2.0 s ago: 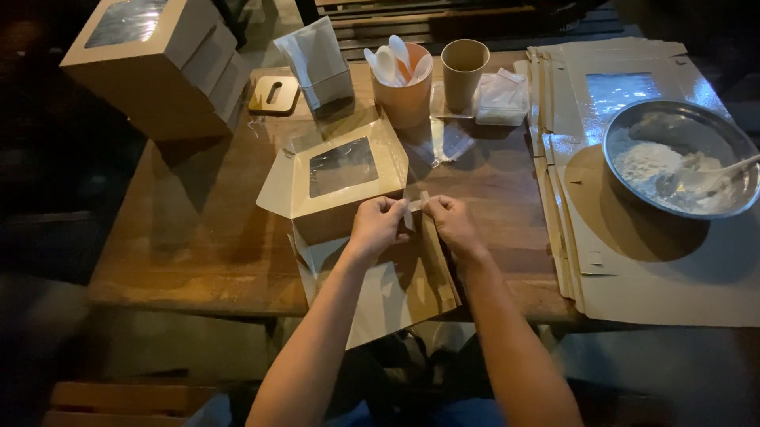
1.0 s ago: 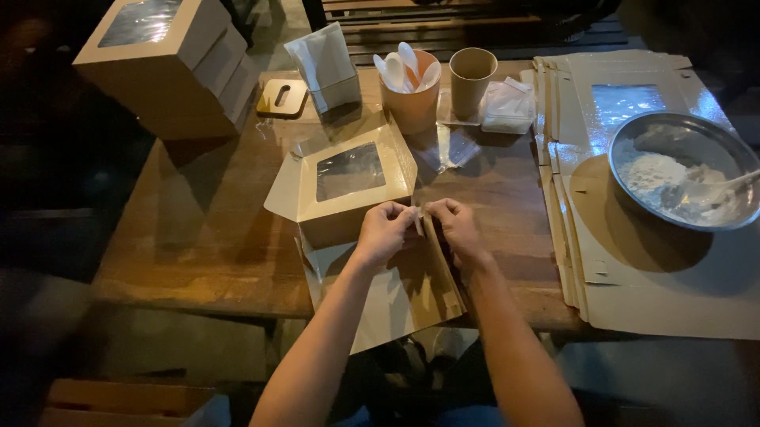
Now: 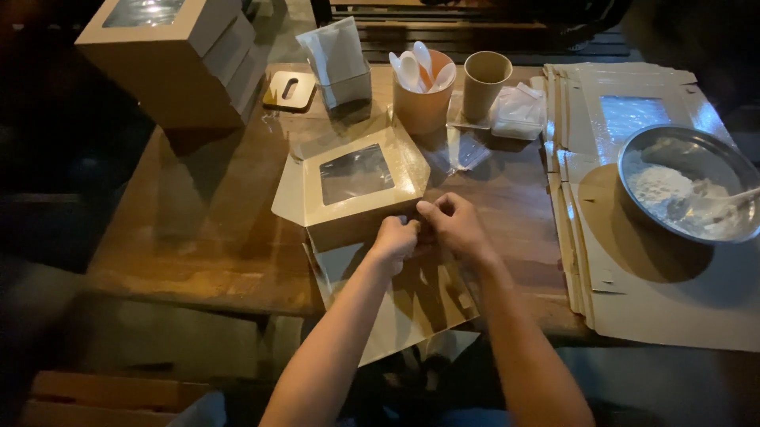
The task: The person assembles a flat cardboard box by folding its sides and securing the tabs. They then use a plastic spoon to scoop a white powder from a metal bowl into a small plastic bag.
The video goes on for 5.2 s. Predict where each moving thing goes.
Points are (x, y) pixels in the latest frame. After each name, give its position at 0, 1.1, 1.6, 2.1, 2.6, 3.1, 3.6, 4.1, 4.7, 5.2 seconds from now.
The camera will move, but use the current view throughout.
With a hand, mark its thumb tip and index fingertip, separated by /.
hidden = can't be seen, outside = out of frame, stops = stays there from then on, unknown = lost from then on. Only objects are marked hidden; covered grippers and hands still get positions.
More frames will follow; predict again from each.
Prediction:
left hand: (423, 220)/(414, 222) (328, 262)/(314, 263) (304, 255)/(316, 262) (315, 256)/(318, 264) (319, 253)/(326, 259) (315, 241)/(313, 253) (314, 241)/(307, 241) (320, 259)/(320, 270) stops
right hand: (416, 206)/(428, 217) (307, 248)/(322, 255) (326, 251)/(328, 257) (326, 250)/(325, 255) (325, 247)/(326, 252) (321, 246)/(326, 252) (333, 249)/(333, 255) (327, 264)/(336, 266) (431, 224)/(438, 228) (437, 231)/(444, 236)

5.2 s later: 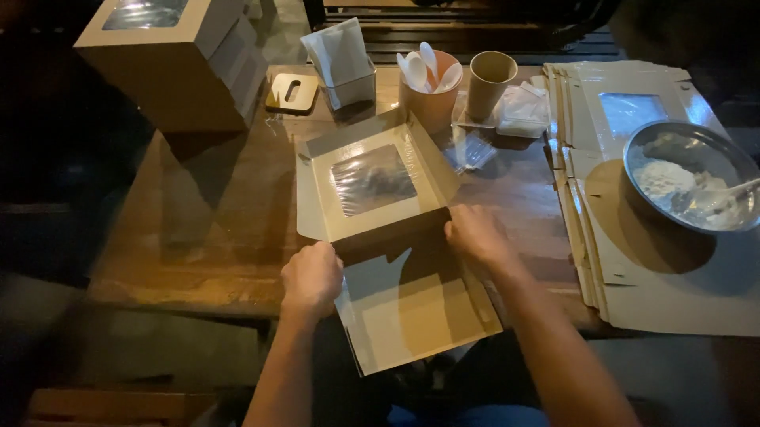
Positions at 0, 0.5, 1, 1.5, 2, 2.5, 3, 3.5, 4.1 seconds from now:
brown cardboard box with window lid: (394, 240) (430, 287) (435, 291) (432, 278) (426, 277) (422, 279) (405, 291) (403, 296) (403, 300)
left hand: (333, 264)/(331, 275) (352, 260)/(345, 282) (362, 243)/(354, 224) (368, 255)/(361, 234) (353, 212)/(343, 173) (360, 206)/(349, 203) (445, 199)/(434, 205) (452, 191)/(441, 205) (448, 193)/(442, 199)
right hand: (448, 232)/(455, 237) (483, 277)/(504, 289) (476, 269)/(498, 285) (460, 210)/(469, 196) (465, 209)/(461, 165) (463, 217)/(448, 171) (455, 225)/(439, 182) (441, 224)/(440, 188) (450, 199)/(441, 183)

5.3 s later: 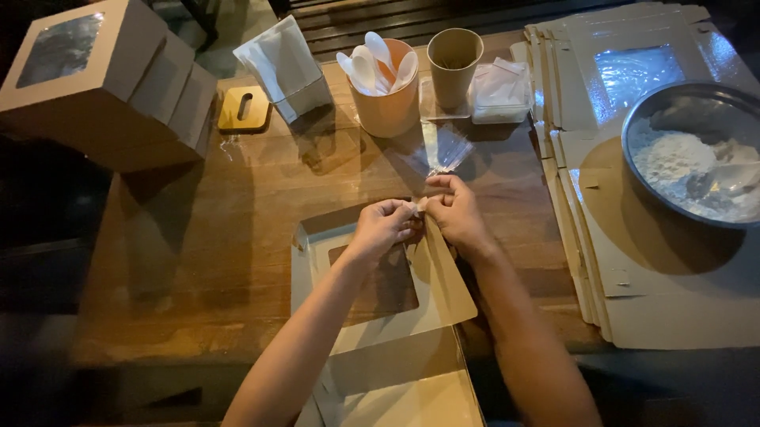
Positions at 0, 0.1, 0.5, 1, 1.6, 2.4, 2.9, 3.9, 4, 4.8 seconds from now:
brown cardboard box with window lid: (386, 334) (387, 335) (389, 335) (388, 336) (387, 340) (390, 337) (446, 315) (427, 329) (427, 328) (432, 337)
left hand: (414, 207)/(416, 209) (417, 207)/(418, 210) (421, 203)/(420, 210) (421, 209)/(424, 216) (416, 207)/(417, 221) (327, 231)/(324, 225) (339, 246)/(329, 201) (348, 240)/(351, 218) (348, 234)/(352, 221) (350, 221)/(350, 215)
right hand: (428, 207)/(428, 183) (428, 205)/(426, 182) (423, 205)/(425, 183) (426, 201)/(426, 188) (410, 205)/(418, 201) (422, 205)/(434, 205) (455, 190)/(470, 188) (344, 221)/(347, 216) (345, 223)/(348, 217) (357, 218)/(356, 209)

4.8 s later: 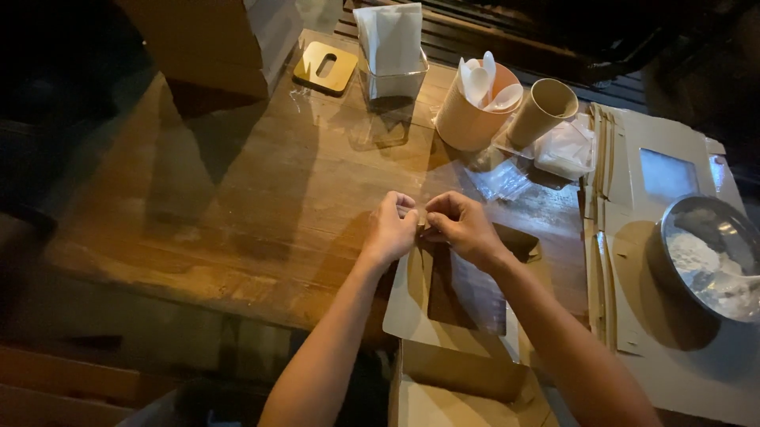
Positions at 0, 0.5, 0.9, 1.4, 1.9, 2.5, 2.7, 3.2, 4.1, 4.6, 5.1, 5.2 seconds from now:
brown cardboard box with window lid: (469, 346) (467, 343) (462, 340) (461, 341) (456, 340) (452, 345) stops
left hand: (414, 214)/(412, 208) (413, 211)/(407, 204) (416, 213)/(411, 209) (420, 213)/(416, 210) (423, 213)/(413, 211) (421, 214)/(413, 211) (422, 215)/(415, 212) (418, 219)/(408, 226) (407, 235)/(405, 229) (412, 226)/(407, 228) (417, 220)/(407, 232) (413, 215)/(409, 233)
right hand: (429, 214)/(427, 205) (427, 214)/(426, 206) (422, 215)/(425, 205) (424, 215)/(423, 206) (421, 223)/(423, 216) (421, 221)/(418, 224) (425, 220)/(420, 224) (421, 223)/(413, 229) (525, 239)/(533, 224) (524, 249)/(525, 263) (526, 252)/(528, 263) (525, 247)/(526, 256)

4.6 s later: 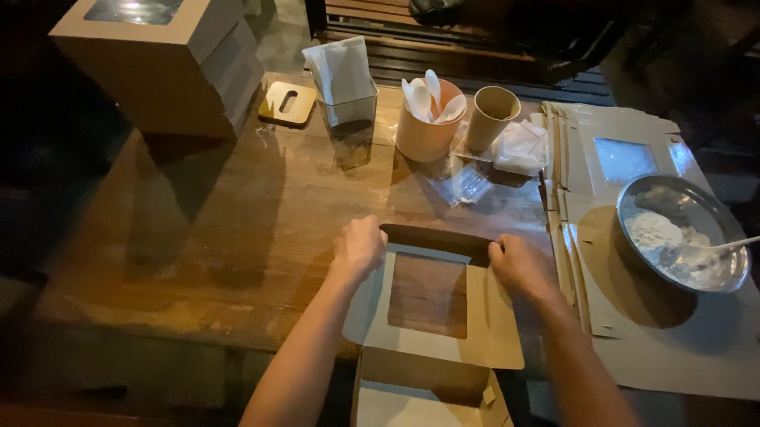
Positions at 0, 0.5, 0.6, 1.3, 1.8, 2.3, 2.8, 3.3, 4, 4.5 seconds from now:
brown cardboard box with window lid: (430, 348) (428, 347) (428, 345) (441, 294) (452, 263) (423, 256) (329, 238) (319, 216) (334, 215) (341, 227)
left hand: (380, 238)/(377, 241) (383, 232)/(377, 245) (378, 227)/(377, 246) (376, 197)/(374, 213) (368, 174)/(369, 155) (311, 156)/(318, 152) (210, 124)/(225, 139) (250, 107)/(206, 97) (279, 333)/(278, 330) (403, 353)/(391, 325)
right hand: (489, 246)/(494, 260) (491, 249)/(495, 260) (490, 245)/(493, 253) (502, 214)/(492, 221) (524, 198)/(515, 192) (484, 260)/(483, 231) (396, 353)/(413, 288) (388, 353)/(410, 293) (431, 345)/(426, 311) (562, 352)/(547, 338)

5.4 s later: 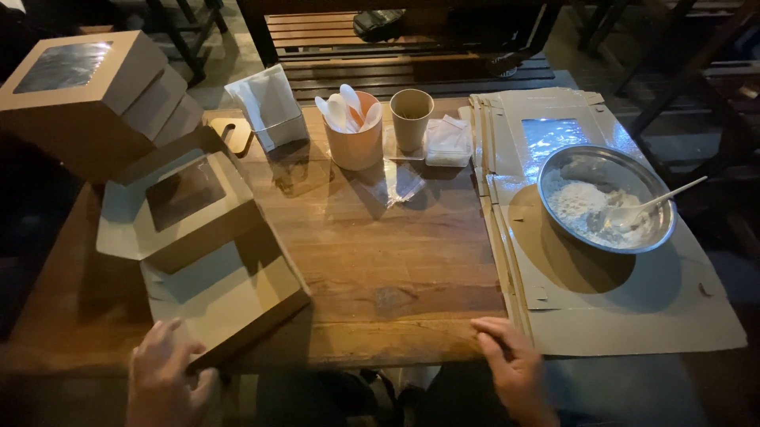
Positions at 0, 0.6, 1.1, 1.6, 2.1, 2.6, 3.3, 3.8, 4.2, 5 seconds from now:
metal bowl of white powder: (607, 199) (607, 199) (607, 199) (607, 199) (607, 199) (607, 199) (607, 199) (596, 210) (475, 243) (389, 271)
long white plastic spoon: (641, 209) (641, 209) (641, 209) (641, 209) (641, 209) (641, 209) (641, 209) (641, 209) (524, 244) (399, 234)
small clear plastic bag: hidden hidden hidden (453, 123) (460, 183) (417, 238) (413, 235) (410, 233) (372, 240) (331, 260)
left hand: (202, 374)/(201, 354) (400, 239)/(398, 226) (459, 131)/(445, 117) (448, 129)/(446, 124) (465, 182)/(471, 167) (428, 239)/(441, 238) (435, 237)/(426, 238) (432, 231)/(423, 232) (402, 238)/(393, 237) (365, 261)/(352, 261)
right hand: (484, 336)/(471, 324) (512, 269)/(505, 260) (521, 263)/(512, 260) (523, 261)/(513, 257) (519, 268)/(511, 264) (501, 281)/(495, 276) (467, 248)/(458, 238) (617, 244)/(620, 255) (522, 273)/(529, 275) (397, 232)/(396, 230)

